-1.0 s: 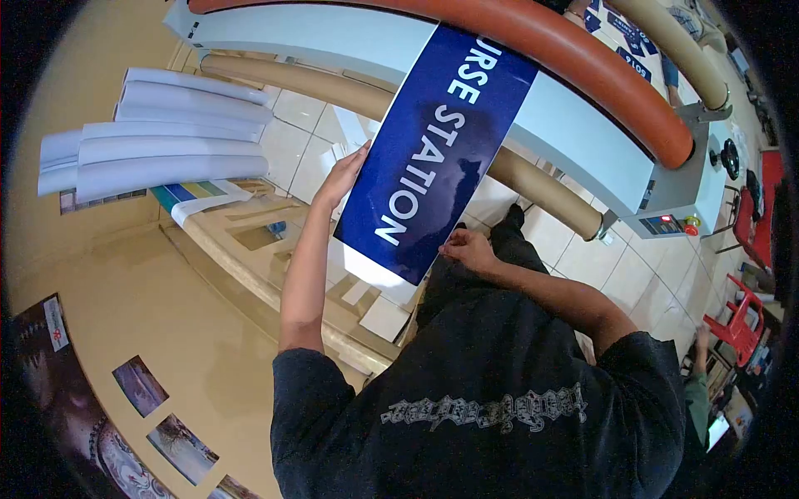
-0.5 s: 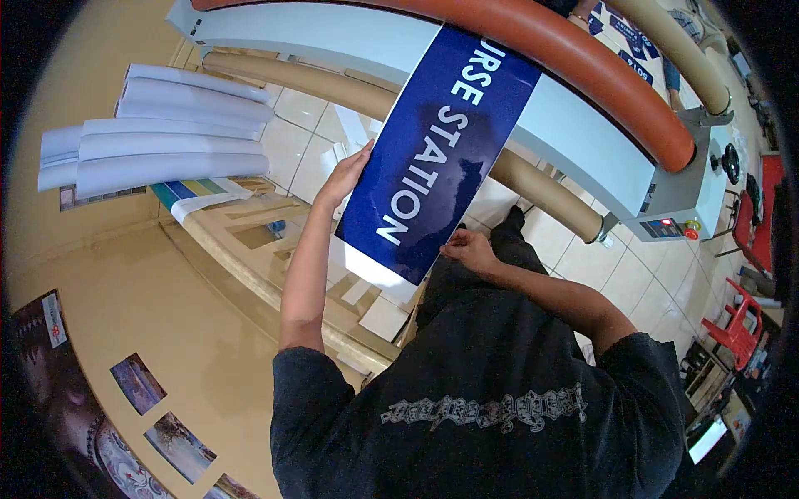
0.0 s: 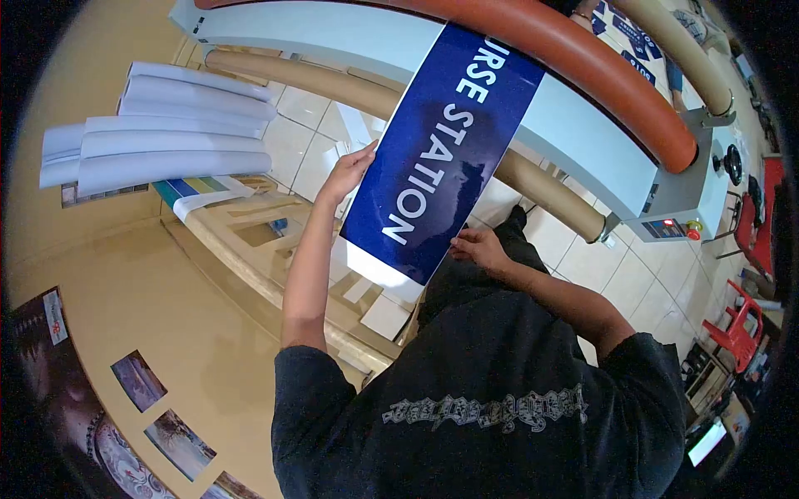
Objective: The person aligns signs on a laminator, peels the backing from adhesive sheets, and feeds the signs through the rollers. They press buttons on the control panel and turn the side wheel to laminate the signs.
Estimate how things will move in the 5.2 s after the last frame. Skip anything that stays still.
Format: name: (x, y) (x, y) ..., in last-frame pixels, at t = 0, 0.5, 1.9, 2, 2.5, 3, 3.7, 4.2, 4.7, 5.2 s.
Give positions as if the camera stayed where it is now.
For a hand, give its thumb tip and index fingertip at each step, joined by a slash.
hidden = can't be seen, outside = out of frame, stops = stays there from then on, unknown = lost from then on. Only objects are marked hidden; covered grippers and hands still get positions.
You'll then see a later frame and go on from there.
blue NURSE STATION sign: (441, 146) (444, 130) (443, 135) stops
left hand: (373, 151)/(379, 144) (372, 150)/(378, 143) (370, 160)/(376, 152) (369, 161)/(375, 153) (369, 165)/(375, 159) (368, 167)/(373, 159) (370, 172)/(373, 159) (368, 173)/(371, 160) (369, 174)/(372, 160) (390, 185)/(368, 156)
right hand: (454, 239)/(450, 240) (465, 219)/(461, 217) (464, 227)/(464, 222) (463, 228)/(464, 223) (461, 232)/(462, 227) (460, 235)/(461, 228) (458, 237)/(461, 231) stops

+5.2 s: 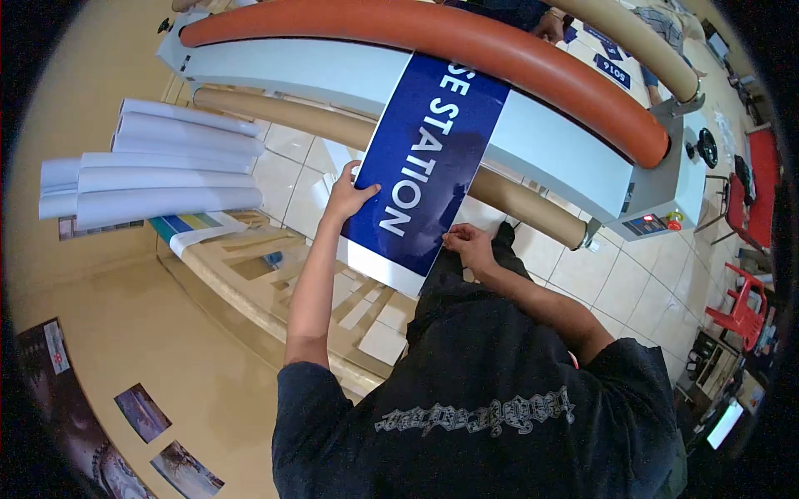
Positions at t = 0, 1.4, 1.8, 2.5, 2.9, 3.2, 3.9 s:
blue NURSE STATION sign: (426, 145) (446, 128) (448, 125) (451, 128) stops
left hand: (379, 188)/(357, 164) (482, 110)/(484, 75) stops
right hand: (445, 236)/(447, 233) (461, 228)/(460, 226) (710, 162)/(697, 127) (709, 151)/(709, 124) (706, 141)/(704, 119) (713, 159)/(707, 122) (720, 132)/(728, 150)

